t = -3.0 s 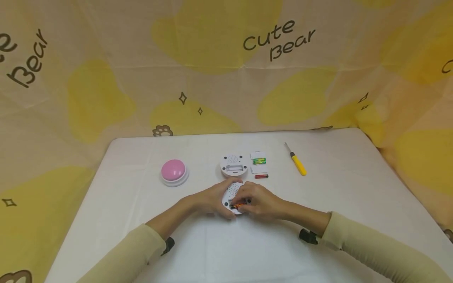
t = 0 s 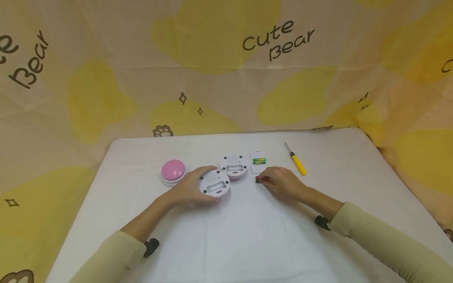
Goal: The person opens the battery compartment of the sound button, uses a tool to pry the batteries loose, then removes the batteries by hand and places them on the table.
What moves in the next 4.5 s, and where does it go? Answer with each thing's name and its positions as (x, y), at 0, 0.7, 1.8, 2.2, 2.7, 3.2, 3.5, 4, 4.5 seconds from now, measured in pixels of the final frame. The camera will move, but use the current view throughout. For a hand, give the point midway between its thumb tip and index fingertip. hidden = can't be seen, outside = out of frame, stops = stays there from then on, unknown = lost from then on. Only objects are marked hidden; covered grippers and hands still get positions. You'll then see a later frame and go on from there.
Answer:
round white and pink sound button: (214, 184) (207, 171) (206, 168) stops
round white and pink sound button: (174, 172) (174, 172) (174, 172) (174, 172) (174, 172) (174, 172) (175, 171) (173, 161) (197, 166)
left hand: (215, 184) (204, 169) (204, 166) (194, 160) (176, 163) (172, 166) (171, 164) (174, 154) (196, 160)
right hand: (259, 182) (257, 170) (242, 158) (241, 157) (238, 156) (237, 159) (239, 160) stops

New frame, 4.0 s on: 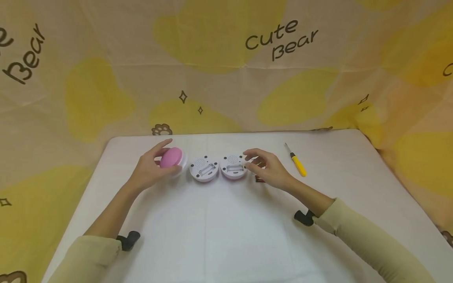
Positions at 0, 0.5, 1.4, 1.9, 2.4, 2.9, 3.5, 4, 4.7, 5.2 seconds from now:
round white and pink sound button: (173, 161) (199, 166) (218, 171) (227, 178) (232, 185) (233, 193) (233, 196) stops
white battery cover: hidden hidden hidden hidden (235, 177) (233, 186) (232, 189) stops
left hand: (174, 154) (197, 160) (214, 168) (223, 174) (229, 184) (230, 192) (231, 196) stops
right hand: (241, 160) (241, 163) (230, 171) (231, 172) (235, 177) (235, 183) (235, 189) (233, 191) (232, 195) (231, 194)

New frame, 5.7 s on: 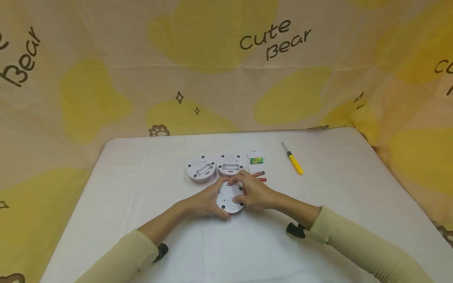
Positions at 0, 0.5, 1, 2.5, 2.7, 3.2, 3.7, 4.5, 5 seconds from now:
white battery cover: (231, 190) (230, 191) (230, 191) (230, 192) (230, 191) (230, 191) (230, 190) (255, 184) (259, 187)
right hand: (228, 194) (229, 195) (228, 195) (228, 195) (228, 195) (230, 195) (234, 190) (258, 182) (263, 185)

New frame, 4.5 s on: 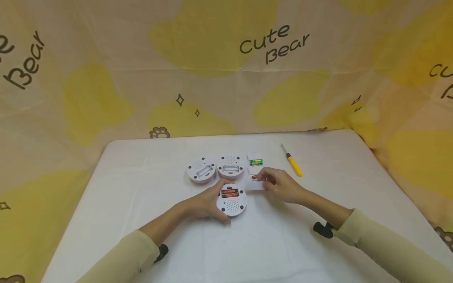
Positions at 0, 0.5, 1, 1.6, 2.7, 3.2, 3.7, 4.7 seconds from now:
yellow-handled screwdriver: (292, 160) (292, 160) (292, 160) (292, 160) (288, 156) (288, 156) (290, 156) (270, 163)
right hand: (257, 183) (262, 186) (262, 186) (271, 165) (287, 162) (287, 162) (289, 151) (271, 164)

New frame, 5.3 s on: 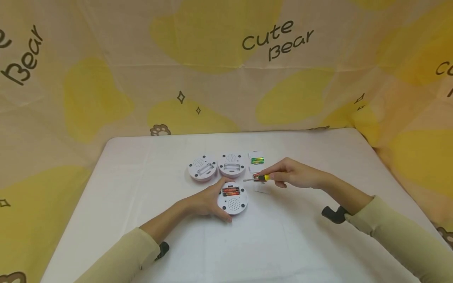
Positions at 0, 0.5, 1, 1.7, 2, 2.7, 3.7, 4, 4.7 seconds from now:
yellow-handled screwdriver: (264, 178) (263, 179) (259, 180) (257, 180) (256, 181) (255, 181) (258, 181) stops
right hand: (260, 179) (257, 180) (254, 184) (252, 184) (250, 185) (249, 184) (252, 185) stops

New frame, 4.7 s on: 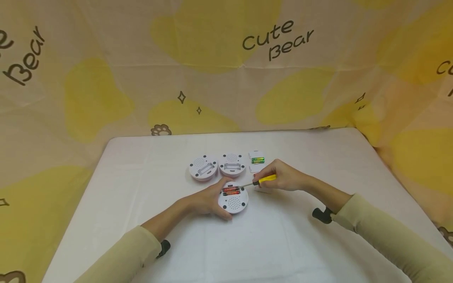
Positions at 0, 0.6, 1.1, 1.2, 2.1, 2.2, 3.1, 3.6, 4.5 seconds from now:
yellow-handled screwdriver: (260, 181) (260, 181) (261, 181) (262, 181) (269, 179) (270, 179) (269, 182) (266, 184) (263, 190)
right hand: (254, 184) (255, 183) (256, 184) (256, 184) (263, 183) (264, 183) (262, 185) (260, 188) (257, 192)

